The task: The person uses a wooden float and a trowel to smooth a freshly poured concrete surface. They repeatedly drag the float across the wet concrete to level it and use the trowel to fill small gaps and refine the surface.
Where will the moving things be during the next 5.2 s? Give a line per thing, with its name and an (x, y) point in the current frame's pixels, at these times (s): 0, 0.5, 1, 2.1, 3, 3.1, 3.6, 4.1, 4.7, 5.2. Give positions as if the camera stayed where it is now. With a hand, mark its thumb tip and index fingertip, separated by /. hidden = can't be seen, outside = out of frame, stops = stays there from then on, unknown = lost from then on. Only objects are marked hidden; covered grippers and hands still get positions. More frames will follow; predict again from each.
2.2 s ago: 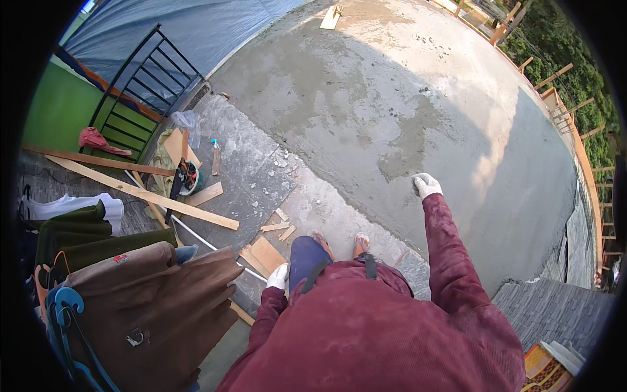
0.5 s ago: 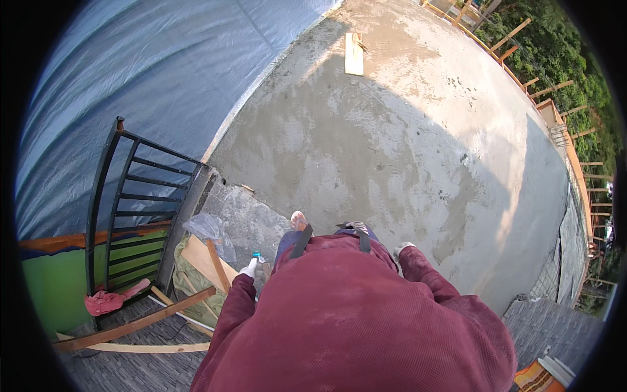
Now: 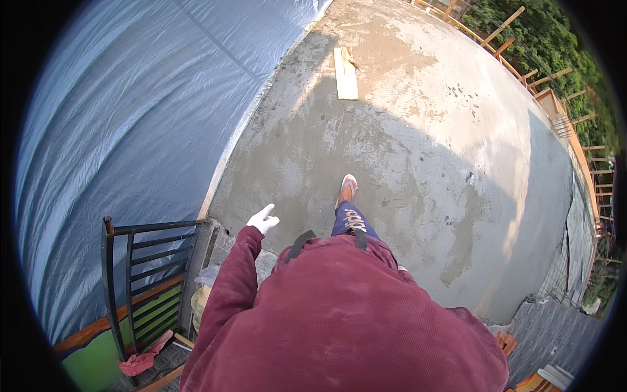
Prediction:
wooden float: (346, 73) (346, 73) (346, 73) (346, 73) (344, 67) (345, 67) (348, 78) (346, 81) (303, 92) (326, 110)
metal trowel with wooden handle: (353, 63) (353, 63) (353, 63) (353, 63) (352, 61) (353, 59) (423, 36) (418, 50) (426, 53) hidden
left hand: (278, 219)/(272, 205) (267, 181)/(268, 191) (294, 104)/(292, 107) (367, 65)/(361, 74) (342, 78)/(345, 76) (343, 77)/(348, 73) (345, 78)/(348, 74) (338, 75)/(343, 73) (298, 93)/(296, 100) (336, 108)/(337, 118)
right hand: (376, 264)/(378, 265) (388, 111)/(388, 113) (359, 83)/(376, 87) (417, 58)/(421, 62) (353, 54)/(352, 55) (357, 51)/(354, 52) (437, 45)/(437, 43) (432, 54)/(435, 54) (436, 58)/(436, 59) (345, 2)/(337, 1)

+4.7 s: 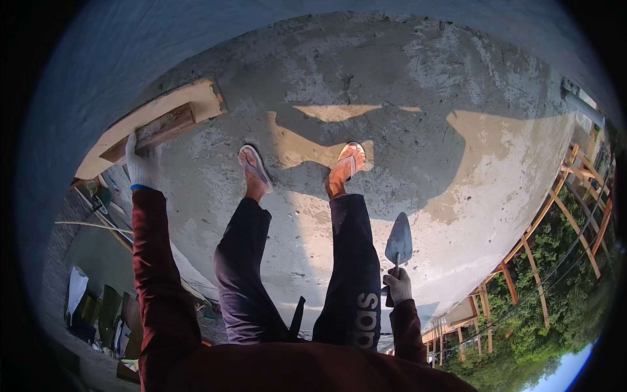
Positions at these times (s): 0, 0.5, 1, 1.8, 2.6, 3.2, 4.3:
wooden float: (149, 125) (150, 182) (227, 219) (160, 148) (144, 91) (134, 126) (116, 87)
metal trowel with wooden handle: (398, 257) hidden hidden hidden outside outside outside
left hand: (134, 133)/(138, 128) (161, 193)/(163, 193) (235, 236)/(232, 240) (169, 176)/(163, 179) (138, 104)/(134, 104) (103, 85)/(98, 88) (99, 42)/(96, 46)
right hand: (385, 277)/(389, 272) (465, 94)/(471, 39) unknown

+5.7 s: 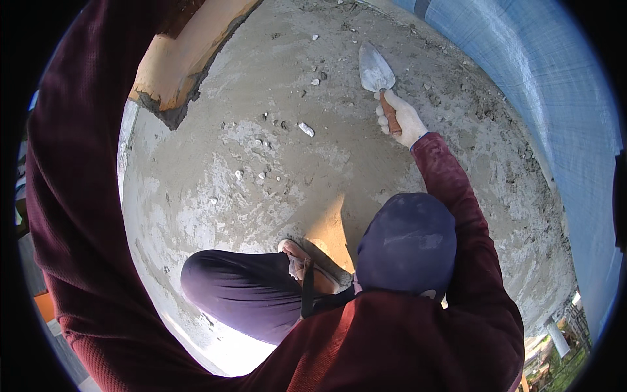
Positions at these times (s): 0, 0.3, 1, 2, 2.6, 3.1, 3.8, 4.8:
wooden float: hidden hidden (204, 80) (321, 117) (312, 115) (260, 122) (334, 101) (443, 119)
metal trowel with wooden handle: (380, 84) (314, 113) (319, 135) (470, 130) (447, 144) (369, 142) (290, 113) (202, 94)
right hand: (383, 98)/(378, 102) (327, 151)/(327, 131) (322, 177)/(320, 151) (451, 159)/(467, 142) (437, 175)/(451, 153) (384, 189)/(388, 162) (337, 143)/(334, 119) (469, 156)/(462, 134)

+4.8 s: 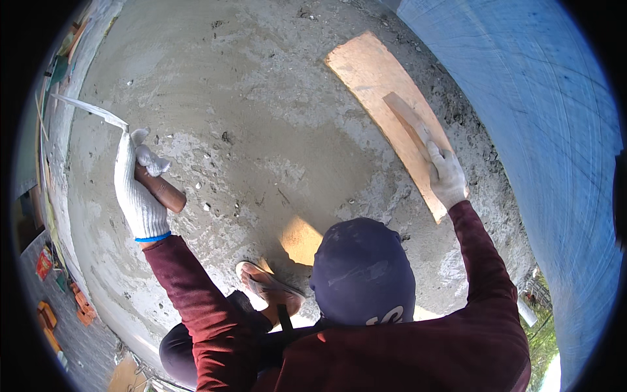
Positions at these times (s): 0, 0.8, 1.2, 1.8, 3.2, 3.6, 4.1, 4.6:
wooden float: (404, 120) (448, 154) (416, 125) (430, 158) (371, 76) (201, 123) (244, 64) (158, 162)
metal trowel with wooden handle: (120, 125) (92, 178) (189, 112) (154, 126) (87, 211) (52, 296) (120, 358) (142, 355)
left hand: (127, 139)/(146, 126) (99, 196)/(107, 188) (183, 137)/(188, 137) (158, 141)/(167, 140) (92, 226)/(102, 212) (67, 317)/(68, 290) (144, 380)/(134, 354) (160, 376)/(152, 355)
right hand: (431, 160)/(425, 137) (457, 192)/(463, 174) (426, 153)/(428, 132) (433, 198)/(443, 179) (410, 100)/(402, 70) (209, 124)/(185, 105) (243, 81)/(235, 42) (166, 166)/(150, 149)

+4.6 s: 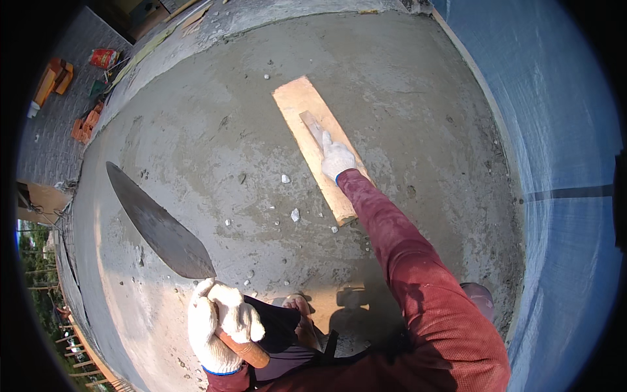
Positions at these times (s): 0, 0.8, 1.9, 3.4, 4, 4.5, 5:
wooden float: (320, 145) (312, 203) (332, 176) (350, 188) (383, 172) (401, 144) (302, 209)
metal trowel with wooden handle: (191, 260) (190, 229) (216, 196) (214, 190) (244, 196) (190, 244) (167, 249)
left hand: (192, 304)/(205, 273) (167, 254)/(198, 240) (195, 217)/(225, 207) (205, 208)/(229, 198) (235, 222)/(250, 212) (181, 278)/(198, 263) (157, 278)/(180, 245)
right hand: (329, 157)/(331, 132) (316, 235)/(317, 206) (326, 180)/(320, 153) (354, 201)/(357, 170) (384, 194)/(391, 163) (399, 148)/(412, 119) (324, 230)/(312, 206)

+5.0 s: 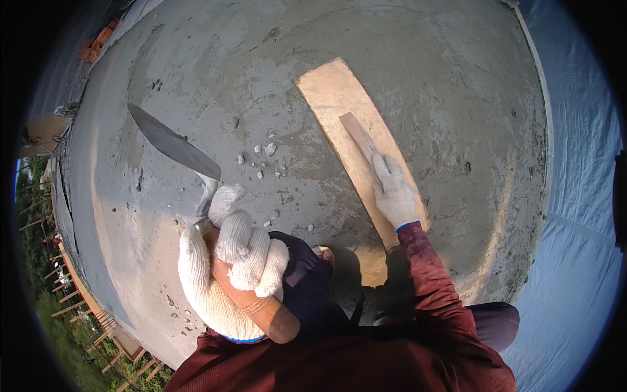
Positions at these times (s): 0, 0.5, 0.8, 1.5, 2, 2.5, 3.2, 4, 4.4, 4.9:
wooden float: (364, 149) (264, 130) (233, 152) (289, 147) (539, 76) (480, 136) (407, 10) (389, 37) (350, 6) (307, 5)
metal trowel with wooden handle: (206, 178) (164, 193) (162, 196) (226, 131) (284, 63) (258, 80) (173, 89) (199, 56) (47, 134) (46, 204)
left hand: (181, 228)/(231, 174) (157, 235)/(189, 187) (163, 236)/(192, 193) (218, 172)/(260, 140) (297, 73)/(311, 78) (273, 90)/(279, 93) (184, 99)/(189, 101) (205, 67)/(203, 77) (47, 151)/(59, 148) (45, 222)/(56, 216)
right hand: (382, 180)/(378, 149) (272, 148)/(253, 115) (260, 172)/(244, 149) (302, 169)/(294, 139) (551, 88)/(544, 53) (482, 155)/(503, 139) (407, 15)/outside (402, 60)/(396, 32) (357, 17)/outside (306, 13)/outside

